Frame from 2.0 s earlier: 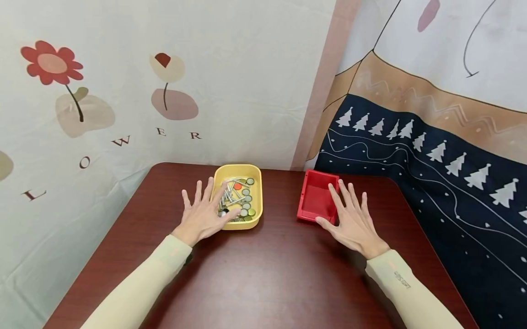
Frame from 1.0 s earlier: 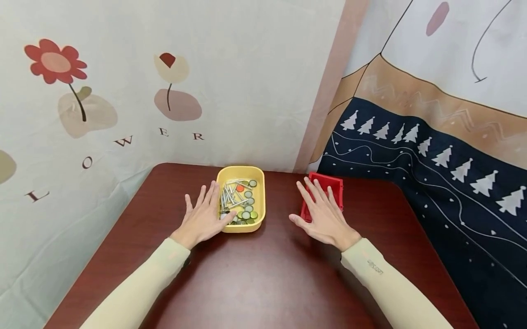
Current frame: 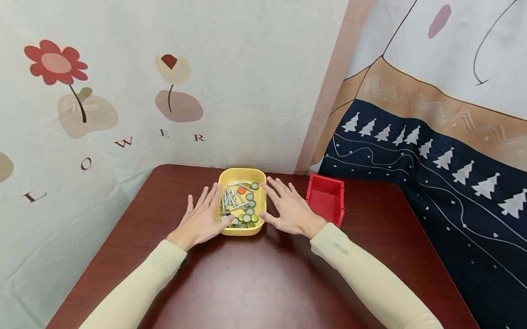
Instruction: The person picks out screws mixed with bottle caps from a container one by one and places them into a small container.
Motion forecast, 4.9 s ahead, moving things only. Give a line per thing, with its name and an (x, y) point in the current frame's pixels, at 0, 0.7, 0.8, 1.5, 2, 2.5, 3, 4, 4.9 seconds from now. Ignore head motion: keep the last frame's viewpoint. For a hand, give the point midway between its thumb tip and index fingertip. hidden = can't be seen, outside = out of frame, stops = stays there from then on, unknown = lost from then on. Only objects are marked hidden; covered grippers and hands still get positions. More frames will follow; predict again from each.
right hand: (254, 199) (232, 198) (230, 199) (222, 203) (228, 204) (239, 210) (236, 202) (240, 194) (280, 179)

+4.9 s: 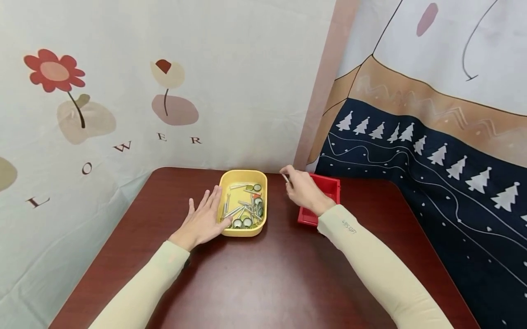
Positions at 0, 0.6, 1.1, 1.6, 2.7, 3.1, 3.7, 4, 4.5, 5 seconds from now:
long silver screw: (287, 179) (315, 180) hidden hidden hidden hidden hidden (307, 199) stops
right hand: (275, 179) (307, 180) (306, 191) (306, 195) (285, 177) (263, 184) (240, 195) (235, 200) (242, 210) (238, 208)

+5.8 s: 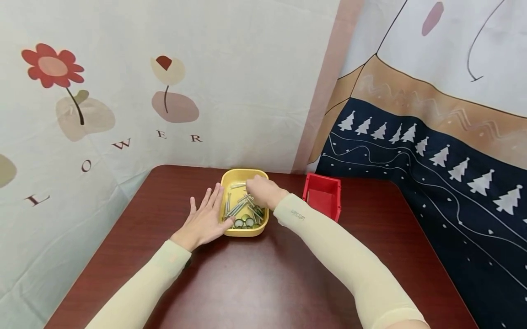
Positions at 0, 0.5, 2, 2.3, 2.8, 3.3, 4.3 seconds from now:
long silver screw: hidden (264, 187) (288, 188) (292, 187) (304, 185) (315, 188) (314, 199)
right hand: (243, 195) (259, 187) (279, 189) (282, 188) (294, 185) (305, 186) (309, 191)

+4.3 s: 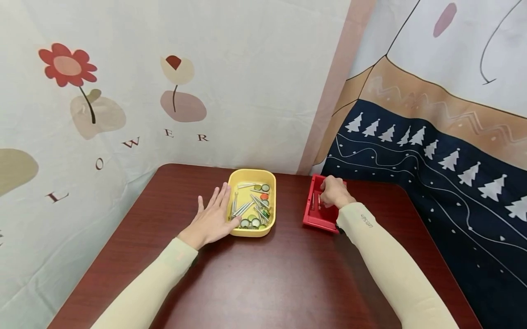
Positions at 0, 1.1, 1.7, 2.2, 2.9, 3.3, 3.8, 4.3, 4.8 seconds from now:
right hand: (315, 192) (311, 182) (295, 181) (272, 185) (246, 196) (239, 202) (246, 206) stops

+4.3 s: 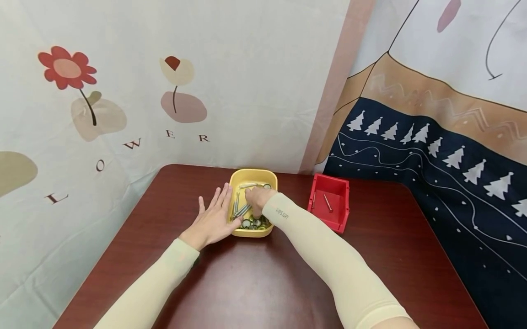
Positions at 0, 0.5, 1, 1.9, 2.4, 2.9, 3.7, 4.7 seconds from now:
long silver screw: hidden hidden (252, 190) (257, 189) (261, 190) (269, 191) (294, 192) (320, 190)
right hand: (246, 207) (246, 204) (242, 197) (244, 194) (250, 194) (258, 194) (281, 191) (310, 186)

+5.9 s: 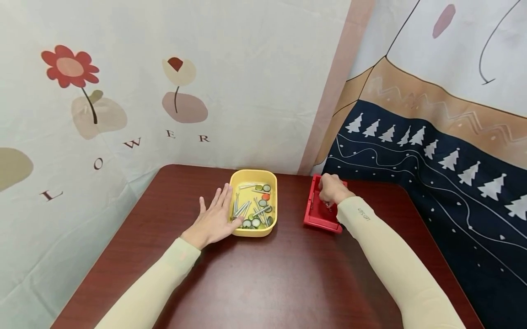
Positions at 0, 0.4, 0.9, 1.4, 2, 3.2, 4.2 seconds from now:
right hand: (313, 192) (313, 191) (309, 186) (303, 184) (276, 187) (235, 210) (243, 210)

